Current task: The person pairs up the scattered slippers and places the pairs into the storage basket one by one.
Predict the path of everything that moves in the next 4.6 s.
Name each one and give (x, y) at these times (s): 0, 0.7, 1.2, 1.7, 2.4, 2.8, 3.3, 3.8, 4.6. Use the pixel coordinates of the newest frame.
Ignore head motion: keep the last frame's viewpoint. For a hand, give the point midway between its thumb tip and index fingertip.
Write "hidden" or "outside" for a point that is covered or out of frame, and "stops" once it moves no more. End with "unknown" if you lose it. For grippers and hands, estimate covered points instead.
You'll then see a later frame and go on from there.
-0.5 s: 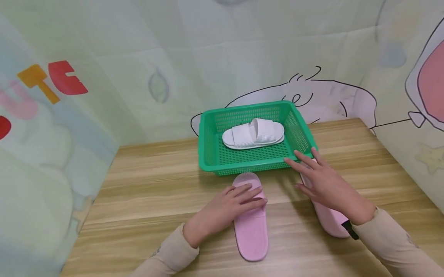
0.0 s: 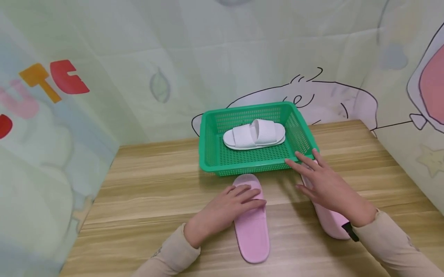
pink slide slipper: (251, 219) (240, 223) (235, 216) stops
pink slide slipper: (328, 212) (328, 212) (328, 212) (328, 212) (328, 212) (328, 212) (326, 202) (326, 202) (322, 203)
left hand: (244, 203) (225, 209) (218, 214) stops
right hand: (282, 174) (282, 174) (282, 175) (282, 175) (282, 175) (284, 174) (307, 178) stops

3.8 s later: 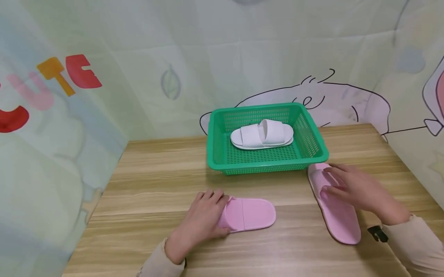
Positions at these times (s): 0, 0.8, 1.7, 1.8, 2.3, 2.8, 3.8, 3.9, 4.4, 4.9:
pink slide slipper: (334, 205) (330, 205) (312, 205) (312, 205) (312, 204) (311, 204) (312, 204) (312, 203) (309, 200) (303, 204)
right hand: (313, 180) (313, 179) (315, 186) (316, 185) (312, 201) (312, 203) (313, 202) (314, 200) (313, 199) (306, 204)

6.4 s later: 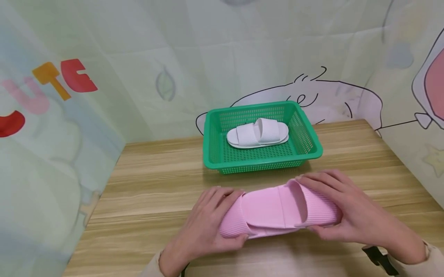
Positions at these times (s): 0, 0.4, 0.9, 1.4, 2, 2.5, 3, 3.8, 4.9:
pink slide slipper: (235, 217) (237, 218) (238, 217) (238, 218) (242, 220) (245, 222) (248, 223) (247, 220) (249, 214)
pink slide slipper: (289, 206) (286, 209) (281, 211) (278, 212) (277, 213) (276, 216) (277, 216) (277, 213) (281, 207)
left hand: (236, 212) (237, 212) (241, 212) (240, 212) (242, 215) (246, 218) (250, 220) (249, 217) (248, 214)
right hand: (293, 205) (286, 209) (282, 212) (276, 213) (269, 218) (265, 222) (263, 225) (262, 222) (270, 218)

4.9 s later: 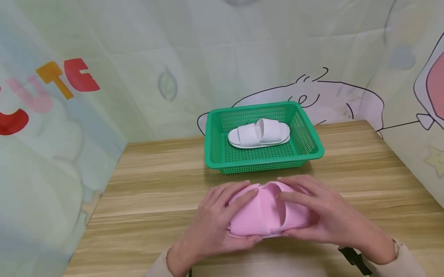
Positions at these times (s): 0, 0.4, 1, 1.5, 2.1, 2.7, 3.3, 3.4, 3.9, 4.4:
left hand: (250, 213) (245, 213) (231, 206) (220, 197) (220, 197) (224, 188) (223, 182) stops

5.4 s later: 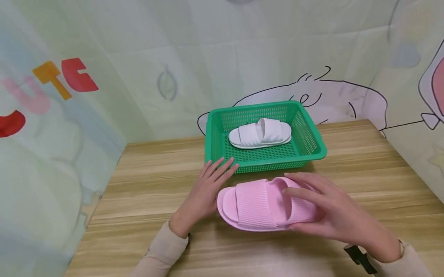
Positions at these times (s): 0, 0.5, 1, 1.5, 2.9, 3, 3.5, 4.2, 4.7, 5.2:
pink slide slipper: (253, 205) (255, 198) (258, 192) (262, 187) (268, 175) (267, 174) (265, 165) (263, 160) (264, 156) (264, 152)
pink slide slipper: (285, 202) (287, 195) (289, 190) (292, 185) (296, 174) (295, 173) (293, 163) (288, 158) (289, 154) (288, 151)
right hand: (276, 210) (279, 203) (280, 196) (284, 191) (289, 180) (289, 179) (286, 170) (283, 165) (283, 161) (282, 156)

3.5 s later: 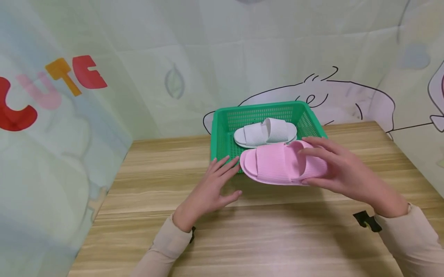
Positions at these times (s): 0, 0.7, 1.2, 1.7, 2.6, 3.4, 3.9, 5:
pink slide slipper: (271, 165) (269, 159) (270, 156) (270, 152) (260, 144) (259, 142) (260, 148) (259, 152)
pink slide slipper: (299, 163) (295, 158) (295, 154) (294, 151) (283, 142) (281, 141) (280, 144) (280, 148)
right hand: (292, 169) (289, 165) (289, 161) (288, 156) (275, 147) (272, 143) stops

